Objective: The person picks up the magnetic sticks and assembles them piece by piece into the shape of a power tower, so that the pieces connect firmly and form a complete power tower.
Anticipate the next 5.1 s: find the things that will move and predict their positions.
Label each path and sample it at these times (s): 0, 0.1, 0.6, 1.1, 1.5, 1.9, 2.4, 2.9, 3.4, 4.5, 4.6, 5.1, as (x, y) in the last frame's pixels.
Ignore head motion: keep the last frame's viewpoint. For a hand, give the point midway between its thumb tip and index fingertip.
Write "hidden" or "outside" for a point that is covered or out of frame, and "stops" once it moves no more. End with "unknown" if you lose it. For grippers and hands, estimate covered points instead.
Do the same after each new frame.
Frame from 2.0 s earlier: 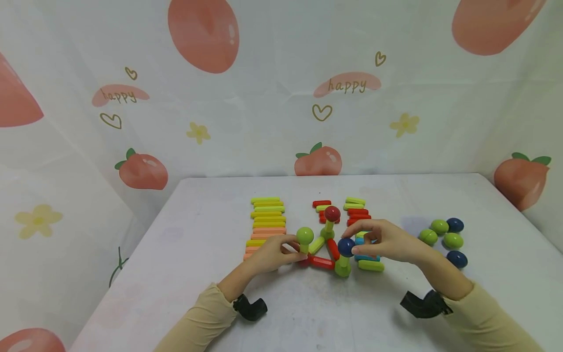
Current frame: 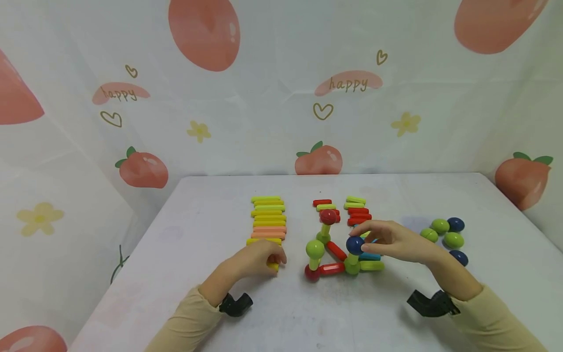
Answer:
long yellow magnetic stick: (274, 267) (275, 259) (305, 236) (314, 233) (315, 232) (316, 238) (320, 246) (322, 237) stops
long peach magnetic stick: (271, 256) (271, 256) (271, 256) (271, 256) (271, 256) (271, 256) (271, 256) (271, 256) (271, 256) hidden hidden (288, 237)
left hand: (279, 271) (282, 264) (301, 220) (310, 221) (312, 221) (313, 221) (322, 223) (310, 240) (316, 273) (276, 261) (275, 260) (288, 231)

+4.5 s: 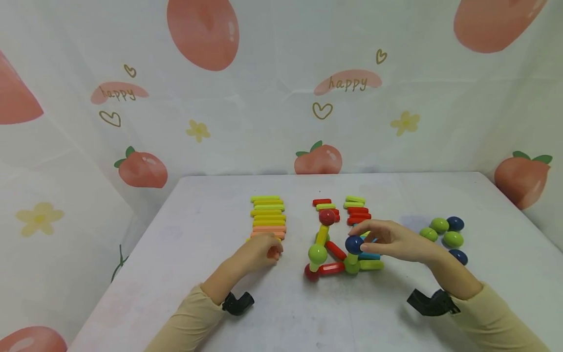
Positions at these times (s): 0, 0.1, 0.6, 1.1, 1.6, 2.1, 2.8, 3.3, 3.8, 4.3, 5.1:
magnetic stick-and-ball tower frame: (332, 254) (332, 254) (332, 254) (332, 254) (332, 254) (332, 254) (328, 254) (327, 255) (326, 255) (323, 259) (324, 264)
long yellow magnetic stick: (321, 239) (321, 239) (321, 239) (321, 239) (321, 239) (321, 239) (320, 235) (319, 237) (318, 238) (312, 244) (311, 251)
long peach magnetic stick: hidden hidden (288, 237) (325, 239) (337, 259) (335, 258) (329, 260) (328, 261) (328, 260) (328, 266) (332, 271)
long peach magnetic stick: (259, 249) (259, 249) (259, 249) (259, 249) (259, 249) (259, 249) (259, 249) (259, 249) (259, 249) (259, 249) (271, 249)
left hand: (275, 260) (274, 260) (288, 231) (312, 236) (334, 257) (327, 255) (319, 256) (309, 271) (309, 272) (304, 280) (274, 253)
right hand: (355, 244) (356, 244) (354, 244) (355, 244) (355, 244) (356, 244) (353, 247) (363, 275) (365, 276) (360, 259) (350, 250)

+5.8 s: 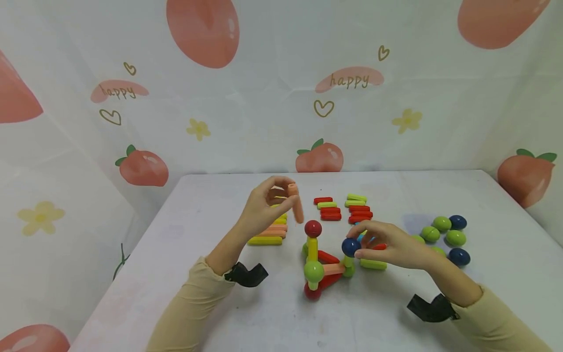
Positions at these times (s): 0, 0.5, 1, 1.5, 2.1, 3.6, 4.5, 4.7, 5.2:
long yellow magnetic stick: (312, 250) (312, 250) (312, 250) (312, 250) (312, 250) (308, 259) stops
long peach magnetic stick: (296, 203) (328, 225) (333, 233) (331, 241) (332, 246) (325, 250) stops
short lime magnetic stick: (374, 265) (374, 265) (374, 265) (374, 265) (374, 265) (372, 264) (360, 221) (341, 223) (328, 234)
left hand: (293, 195) (329, 217) (338, 236) (334, 245) (337, 251) (304, 255) stops

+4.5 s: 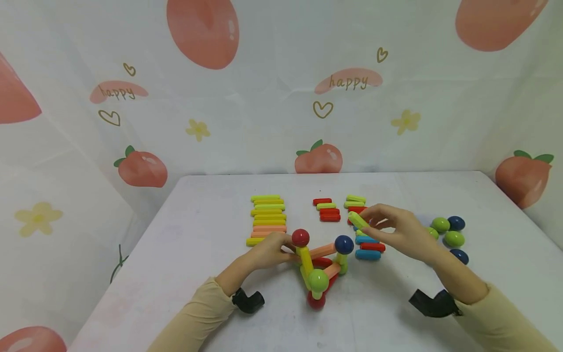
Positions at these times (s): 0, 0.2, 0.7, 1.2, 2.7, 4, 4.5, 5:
long yellow magnetic stick: (306, 261) (309, 262) (309, 262) (308, 262) (305, 261) (312, 268) (312, 267) (318, 269)
long peach magnetic stick: (332, 271) (334, 272) (335, 272) (334, 272) (330, 260) hidden hidden hidden
short lime magnetic stick: (359, 222) (340, 224) (327, 235) (323, 240) (314, 235) stops
short blue magnetic stick: (368, 254) (368, 254) hidden hidden (353, 256) (332, 248) (332, 243) (334, 244)
left hand: (301, 258) (303, 258) (303, 258) (302, 258) (294, 241) (294, 251) (293, 250) (296, 254)
right hand: (359, 228) (342, 229) (327, 239) (324, 244) (353, 260) (330, 258) (362, 245) (364, 247)

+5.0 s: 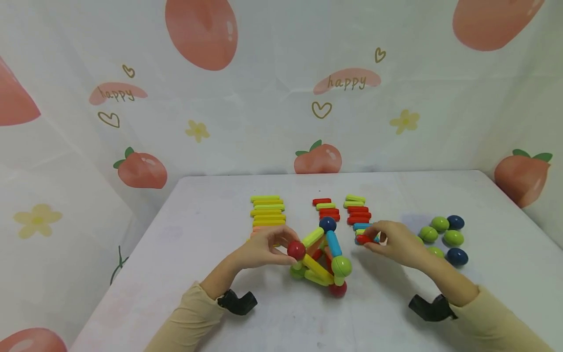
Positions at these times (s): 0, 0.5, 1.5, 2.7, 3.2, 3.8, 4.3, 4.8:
short red magnetic stick: (363, 240) (331, 258) (326, 259) (322, 251) stops
short blue magnetic stick: (368, 239) (368, 239) (364, 240) (340, 208) (335, 206) stops
short lime magnetic stick: (361, 232) (361, 232) (361, 232) (361, 232) (367, 234) (364, 225) (350, 240) (347, 245)
left hand: (295, 254) (307, 262) (300, 259) (300, 244) stops
right hand: (363, 247) (327, 265) (354, 235) (341, 208) (363, 230) (363, 232) (350, 243) (356, 229)

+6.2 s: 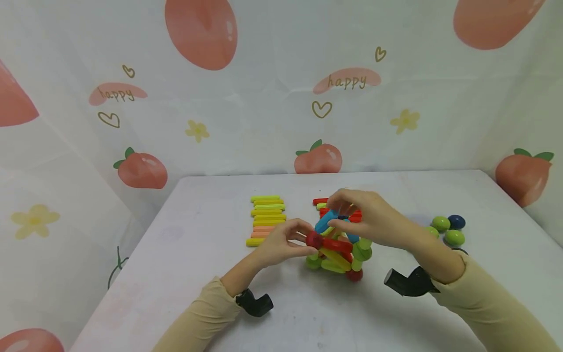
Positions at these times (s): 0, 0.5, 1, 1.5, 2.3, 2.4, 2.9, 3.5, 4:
magnetic stick-and-ball tower frame: (337, 251) (339, 251) (333, 248) (327, 246) stops
long yellow magnetic stick: (335, 258) (337, 257) (330, 257) (322, 255) stops
short lime magnetic stick: (330, 231) (331, 225) (325, 226) (321, 222) stops
short blue magnetic stick: (352, 235) (349, 233) (346, 232) (340, 231) stops
short red magnetic stick: (337, 245) (339, 245) (331, 244) (323, 241) stops
short lime magnetic stick: (364, 243) (362, 241) (359, 239) (348, 241) stops
short blue magnetic stick: (325, 222) (318, 229) (310, 227) (303, 219) stops
green magnetic ball: hidden hidden (415, 243) (414, 243) (370, 199) (358, 196) (311, 201) (306, 200) (306, 199)
left hand: (313, 242) (315, 243) (308, 241) (301, 235) (304, 232) (304, 231) (305, 226) stops
right hand: (329, 220) (316, 230) (365, 207) (408, 241) (371, 202) (360, 198) (312, 203) (307, 202) (372, 192)

